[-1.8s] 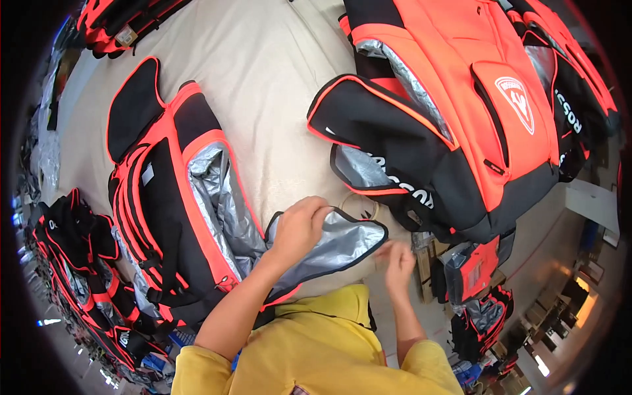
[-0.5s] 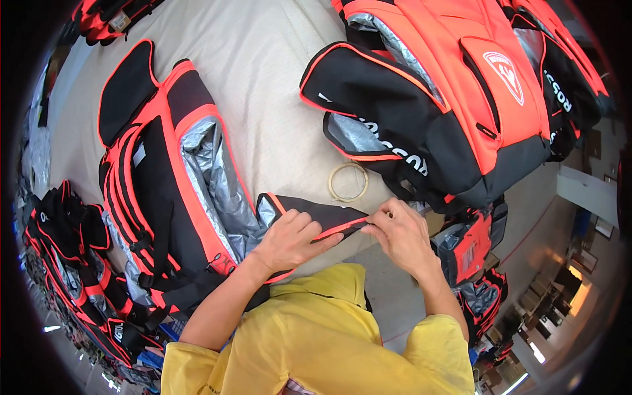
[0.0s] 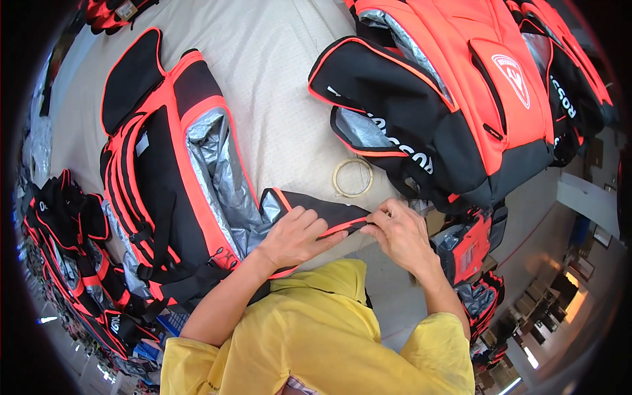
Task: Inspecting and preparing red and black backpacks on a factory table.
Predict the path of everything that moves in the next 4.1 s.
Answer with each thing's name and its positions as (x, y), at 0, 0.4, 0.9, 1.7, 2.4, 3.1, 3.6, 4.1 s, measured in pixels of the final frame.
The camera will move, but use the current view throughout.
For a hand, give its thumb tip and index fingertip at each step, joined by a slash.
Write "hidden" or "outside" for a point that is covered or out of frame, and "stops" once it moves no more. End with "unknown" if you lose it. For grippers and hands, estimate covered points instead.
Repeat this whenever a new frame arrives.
small thread snips: (367, 223) (369, 223) (373, 216) (366, 214) (360, 221) (359, 214) (342, 217) (335, 189)
left hand: (325, 239)/(346, 234) (324, 238)/(347, 232) (318, 233)/(343, 226) (317, 233)/(342, 227) (323, 235)/(345, 230) (300, 223)/(304, 209) (311, 215)/(311, 208) (309, 208)/(315, 210)
right hand: (366, 230)/(375, 221) (366, 229)/(375, 219) (367, 220)/(384, 211) (366, 223)/(379, 212) (359, 230)/(369, 220) (356, 223)/(363, 210) (333, 224)/(344, 208) (332, 199)/(341, 185)

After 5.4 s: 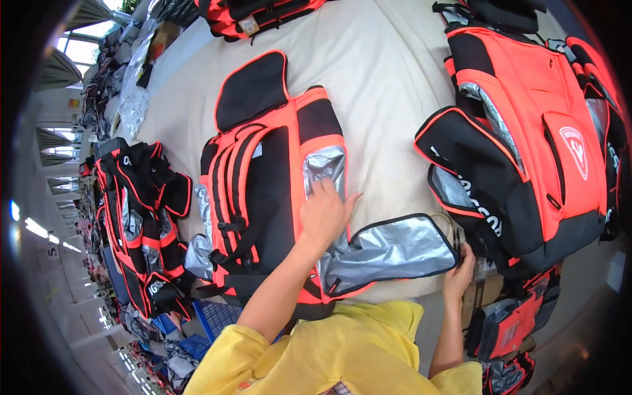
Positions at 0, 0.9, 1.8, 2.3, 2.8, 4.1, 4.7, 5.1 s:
red and black backpack: (276, 202) (266, 200) (283, 202) (306, 195) (270, 214) (264, 224) (250, 230) (251, 228)
small thread snips: (457, 247) (455, 249) hidden hidden hidden (442, 263) stops
left hand: (349, 193)/(332, 185) (322, 199)/(327, 205) (312, 223)/(308, 202) (288, 216)/(295, 207) (286, 286)/(282, 273) (274, 294)/(272, 280) (257, 284)/(259, 266) (233, 261)/(245, 237)
right hand: (455, 256)/(465, 245) (458, 252)/(464, 247) (461, 249)/(467, 247) (462, 254)/(474, 247) (347, 201)/(352, 195) (354, 316)/(371, 300) (349, 311)/(373, 295) (331, 257)/(344, 247)

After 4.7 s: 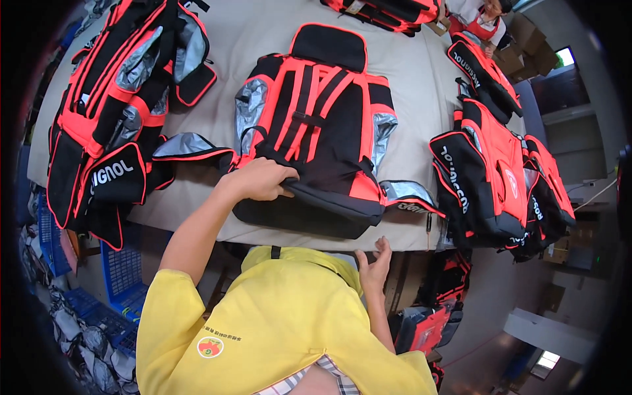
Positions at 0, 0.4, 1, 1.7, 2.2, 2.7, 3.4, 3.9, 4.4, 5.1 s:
red and black backpack: (316, 138) (312, 138) (307, 133) (315, 140) (308, 126) (313, 126) (312, 133) (381, 74) (298, 112) (308, 137)
left hand: (290, 198)/(292, 181) (302, 155)/(307, 142) (264, 151)/(249, 126) (272, 128)/(258, 117) (278, 124)/(264, 114) (284, 122)/(274, 114) (279, 209)/(293, 173) (357, 161)/(381, 114) (352, 231)/(356, 221) (251, 190)/(229, 180)
right hand: (355, 252)/(382, 237) (368, 190)/(381, 184) (377, 169)/(385, 174) (365, 234)/(367, 217) (378, 181)/(377, 174) (377, 176)/(379, 173) (364, 236)/(353, 223) (450, 124)/(453, 107) (287, 203)/(270, 156) (350, 195)/(367, 176)

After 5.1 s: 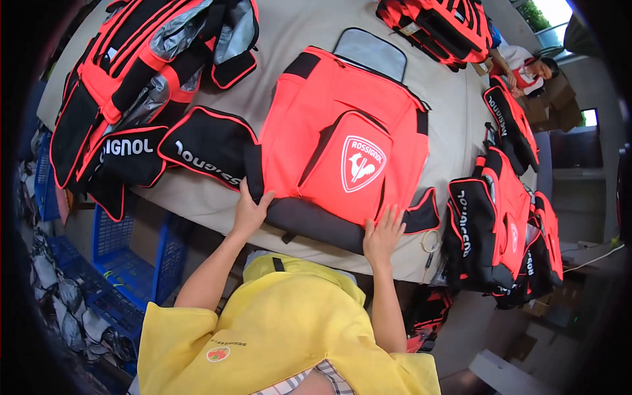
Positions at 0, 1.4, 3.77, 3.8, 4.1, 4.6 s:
small thread snips: (430, 261) hidden hidden hidden (319, 218) (328, 221)
left hand: (272, 192)/(251, 175) (304, 214)/(313, 196) (311, 208)/(309, 204) stops
right hand: (367, 218)/(387, 204) (371, 227)/(373, 216) (317, 219)/(329, 223) (317, 218)/(328, 223) (316, 219)/(328, 222) (322, 220)/(333, 223)

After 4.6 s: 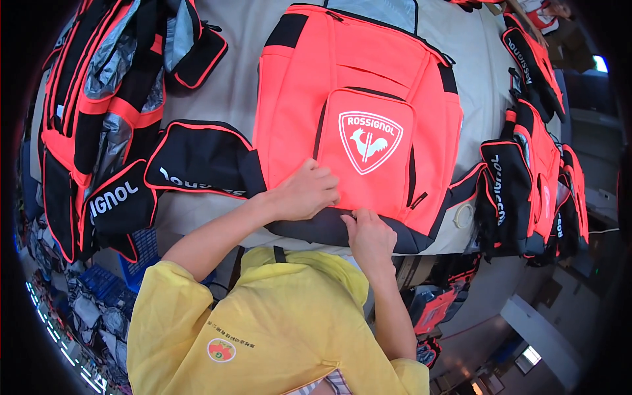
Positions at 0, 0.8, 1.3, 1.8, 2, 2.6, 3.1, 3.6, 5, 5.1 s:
small thread snips: (352, 213) (342, 210) (345, 211) (345, 210) (345, 210) (340, 210) (342, 211) (341, 209) (457, 217) (462, 218)
left hand: (330, 204)/(330, 202) (330, 207)/(328, 203) (331, 212)/(329, 209) (317, 207)/(321, 200) (322, 202)/(327, 200) (318, 204)/(319, 197) (320, 205)/(321, 200) (328, 187)/(326, 185) (319, 153)/(312, 147) (327, 158)/(320, 147)
right hand: (345, 218)/(358, 219) (339, 214)/(354, 217) (342, 214)/(355, 216) (342, 215)/(354, 216) (343, 213)/(354, 216) (338, 213)/(349, 216) (338, 215)/(350, 216) (337, 213)/(348, 213) (464, 225)/(465, 219) (459, 219)/(459, 210)

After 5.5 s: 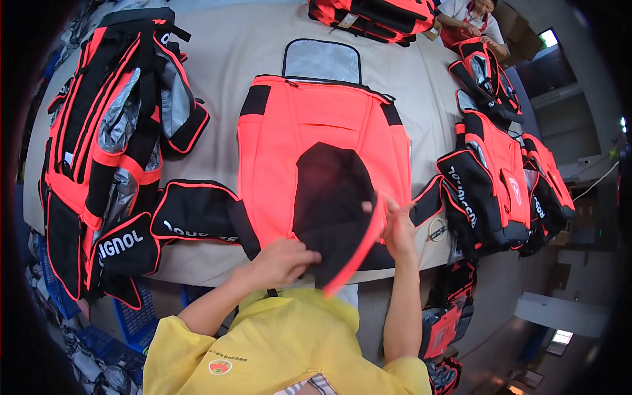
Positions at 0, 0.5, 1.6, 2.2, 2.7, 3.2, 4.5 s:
left hand: (304, 262)/(313, 255) (291, 266)/(299, 265) (352, 269)/(348, 237) (347, 277)/(348, 247) (345, 264)/(339, 233) (350, 265)/(350, 233) (301, 147)/(288, 125)
right hand: (409, 200)/(377, 197) (372, 272)/(370, 274) (376, 231)/(383, 223) (323, 166)/(320, 162) (319, 207)/(323, 199) (369, 288)/(367, 278) (350, 161)/(361, 143)

